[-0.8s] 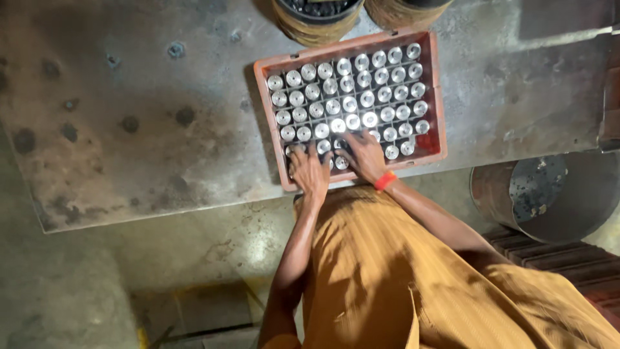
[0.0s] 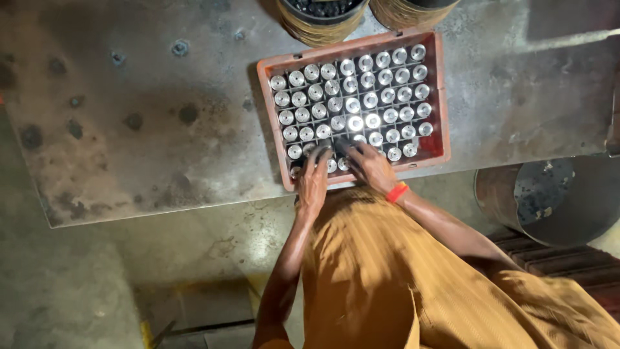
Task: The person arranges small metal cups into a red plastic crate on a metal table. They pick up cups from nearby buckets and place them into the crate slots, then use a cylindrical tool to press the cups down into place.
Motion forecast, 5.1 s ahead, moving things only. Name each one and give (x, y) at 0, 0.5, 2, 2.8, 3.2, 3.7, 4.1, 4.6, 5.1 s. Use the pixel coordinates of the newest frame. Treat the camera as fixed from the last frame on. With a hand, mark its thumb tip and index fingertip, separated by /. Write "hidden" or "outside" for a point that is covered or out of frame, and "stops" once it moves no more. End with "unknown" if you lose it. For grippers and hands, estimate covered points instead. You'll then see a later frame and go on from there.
silver metal cylinder: (335, 105) hidden hidden hidden (356, 102) (351, 118) (364, 103) stops
silver metal cylinder: (353, 105) hidden hidden hidden (368, 101) (389, 118) (370, 99) stops
silver metal cylinder: (337, 123) (337, 123) (337, 123) (337, 123) (337, 123) (337, 123) (337, 123) (354, 127) (366, 122)
silver metal cylinder: (355, 123) (355, 123) (355, 123) (355, 123) (355, 123) (355, 123) (369, 119) (392, 120) (374, 117)
left hand: (325, 164)/(325, 148) (347, 77)/(336, 63) (355, 87)/(339, 78) (350, 104)/(349, 85) (357, 102)/(343, 95) (343, 106)/(338, 101) (347, 122)/(344, 113) (344, 122)/(338, 121) (354, 142)/(354, 130)
right hand: (350, 162)/(349, 144) (362, 68)/(370, 50) (361, 82)/(368, 64) (375, 99)/(379, 80) (363, 101)/(365, 90) (385, 104)/(383, 97) (380, 118)/(379, 106) (403, 109)/(410, 98) (382, 134)/(381, 122)

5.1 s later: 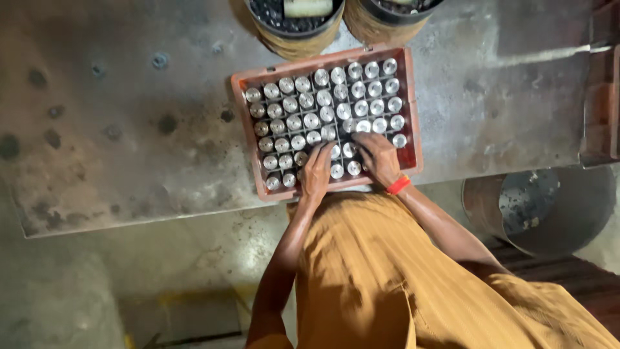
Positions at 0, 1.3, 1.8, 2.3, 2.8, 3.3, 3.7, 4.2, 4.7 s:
silver metal cylinder: (355, 71) (355, 71) (337, 70) (349, 73) stops
silver metal cylinder: (357, 89) (357, 89) hidden hidden hidden (352, 87) (346, 98) (356, 90) (356, 90)
silver metal cylinder: (391, 86) (391, 86) hidden hidden hidden (387, 84) (410, 88) (390, 85) (390, 85)
silver metal cylinder: (360, 108) (360, 108) hidden hidden hidden hidden hidden (354, 110) (349, 112)
left hand: (332, 154)/(331, 142) (331, 154)/(332, 144) (358, 71)/(341, 58) (334, 61)/(332, 57) (353, 87)/(354, 77) (364, 85)/(349, 78) (343, 84)/(353, 86) (354, 111)/(349, 100) (337, 103)/(339, 100)
right hand: (357, 146)/(356, 134) (370, 134)/(375, 118) (362, 70)/(377, 35) (405, 47)/(426, 23) (380, 87)/(382, 69) (363, 91)/(368, 83) (404, 77)/(399, 72) (378, 108)/(378, 97) (422, 94)/(414, 90)

